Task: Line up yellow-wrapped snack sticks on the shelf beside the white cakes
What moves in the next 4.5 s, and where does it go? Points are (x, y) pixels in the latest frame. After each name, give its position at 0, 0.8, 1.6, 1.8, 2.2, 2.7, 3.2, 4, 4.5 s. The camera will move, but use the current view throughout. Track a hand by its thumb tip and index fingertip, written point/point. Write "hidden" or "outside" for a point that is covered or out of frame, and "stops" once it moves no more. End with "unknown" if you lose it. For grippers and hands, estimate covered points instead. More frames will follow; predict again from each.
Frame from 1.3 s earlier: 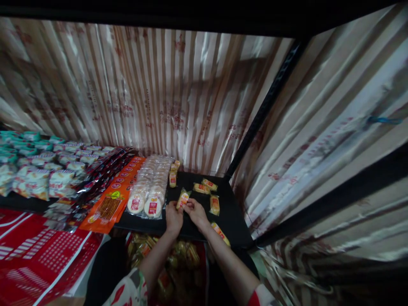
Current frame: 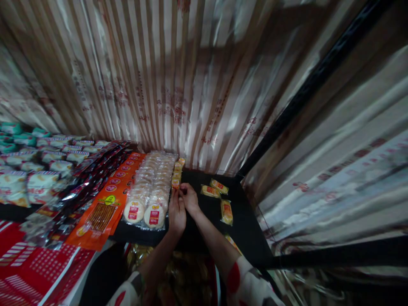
yellow-wrapped snack stick: (233, 243) (228, 249) (193, 215) (185, 204) (175, 194) (174, 192) (175, 195) stops
yellow-wrapped snack stick: (210, 191) (210, 191) (210, 191) (210, 191) (210, 191) (210, 191) (206, 189) (192, 226) (187, 216)
left hand: (179, 198)/(179, 190) (216, 252)/(222, 249) (191, 229)/(190, 216) (185, 222)/(182, 209) (178, 208)/(176, 198) (178, 207)/(176, 198) (180, 209)/(177, 200) (187, 234)/(187, 224) (182, 230)/(182, 223)
right hand: (181, 191)/(180, 188) (237, 250)/(235, 246) (197, 224)/(196, 217) (187, 211)/(188, 205) (179, 197)/(179, 191) (178, 194)/(178, 193) (208, 193)/(205, 186) (203, 231)/(194, 218) (189, 222)/(188, 218)

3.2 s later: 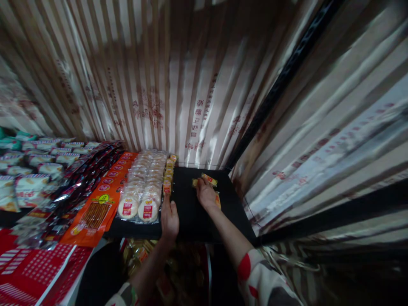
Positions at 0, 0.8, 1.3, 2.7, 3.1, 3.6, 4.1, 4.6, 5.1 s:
yellow-wrapped snack stick: (196, 183) (183, 218) (178, 209) (165, 197) (166, 197) (166, 197) hidden hidden hidden
yellow-wrapped snack stick: (218, 201) (218, 201) (218, 201) (215, 202) (193, 224) (181, 218) (169, 205) (167, 205) (166, 203)
left hand: (172, 203)/(169, 195) (179, 224)/(179, 216) (174, 221)/(174, 215) (172, 219)/(172, 203) (184, 227)/(181, 212) (177, 226)/(177, 220) (166, 226)/(166, 212) (166, 221)/(170, 207) (166, 219)/(169, 205)
right hand: (198, 187)/(196, 180) (194, 221)/(185, 210) (180, 214)/(180, 210) (214, 207)/(217, 200) (204, 233)/(192, 221) (189, 223)/(188, 216) (173, 210)/(173, 203) (171, 204)/(170, 202) (197, 186)/(196, 180)

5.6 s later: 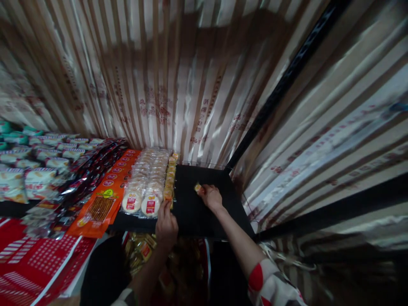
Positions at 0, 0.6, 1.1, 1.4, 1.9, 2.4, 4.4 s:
yellow-wrapped snack stick: (199, 188) (178, 208) (168, 207) (166, 204) (167, 203) (167, 198) (167, 198)
left hand: (170, 214)/(171, 201) (166, 222)/(169, 205) (163, 223)/(166, 205) (165, 220)/(168, 206) (167, 215)/(168, 203) (168, 208)/(169, 200) (165, 207)/(167, 198)
right hand: (200, 191)/(202, 188) (179, 210)/(180, 203) (171, 208)/(172, 203) (171, 208)/(171, 203) (177, 196)/(175, 193) (179, 166)/(176, 164) unknown

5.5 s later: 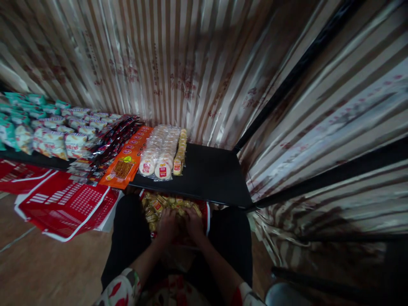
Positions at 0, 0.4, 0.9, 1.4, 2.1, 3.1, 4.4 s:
yellow-wrapped snack stick: hidden (186, 210) (193, 207) (197, 187) (199, 145) (192, 136) (192, 136)
left hand: (173, 219)/(177, 211) (183, 217)/(185, 205) (190, 212)/(190, 206) (195, 192)/(194, 188) (200, 152)/(199, 149) (201, 150)/(200, 145) (183, 173)/(185, 164)
right hand: (187, 215)/(181, 210) (189, 213)/(187, 211) (200, 201)/(195, 204) (198, 191)/(196, 189) (200, 150)/(199, 149) (195, 141)/(196, 141) (184, 148)/(185, 145)

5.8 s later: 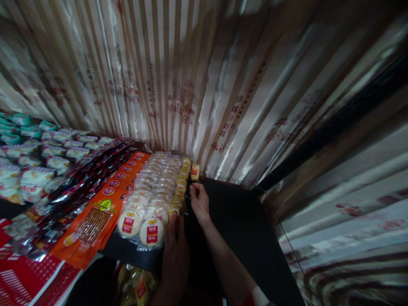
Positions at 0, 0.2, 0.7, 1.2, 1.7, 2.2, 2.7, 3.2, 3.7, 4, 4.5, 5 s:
left hand: (176, 241)/(181, 218) (176, 240)/(181, 218) (176, 237)/(180, 217) (177, 237)/(181, 215) (179, 234)/(181, 214) (179, 235)/(182, 215) (182, 234)/(182, 213) (183, 233)/(182, 213) (183, 233)/(181, 212) (181, 235)/(181, 215) (178, 254)/(186, 243) outside
right hand: (191, 188)/(189, 187) (187, 205)/(184, 200) (186, 201)/(184, 197) (186, 201)/(183, 198) (187, 202)/(183, 200) (189, 202)/(184, 190) (187, 174)/(188, 167) (188, 168)/(187, 162) (186, 161)/(184, 158) (202, 173)/(195, 168) outside/(207, 292) outside

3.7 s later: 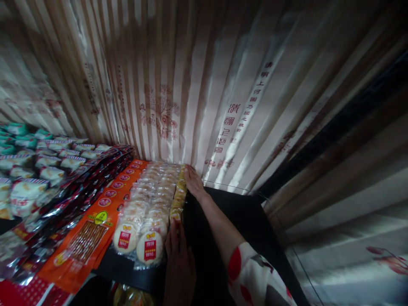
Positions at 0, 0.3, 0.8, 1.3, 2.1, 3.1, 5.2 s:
yellow-wrapped snack stick: hidden hidden hidden hidden outside outside (197, 184)
left hand: (184, 247)/(182, 224) (182, 250)/(181, 227) (179, 272)/(188, 259) outside outside outside unknown
right hand: (185, 169)/(183, 166) (202, 181)/(195, 176) outside outside outside outside (199, 192)/(199, 189)

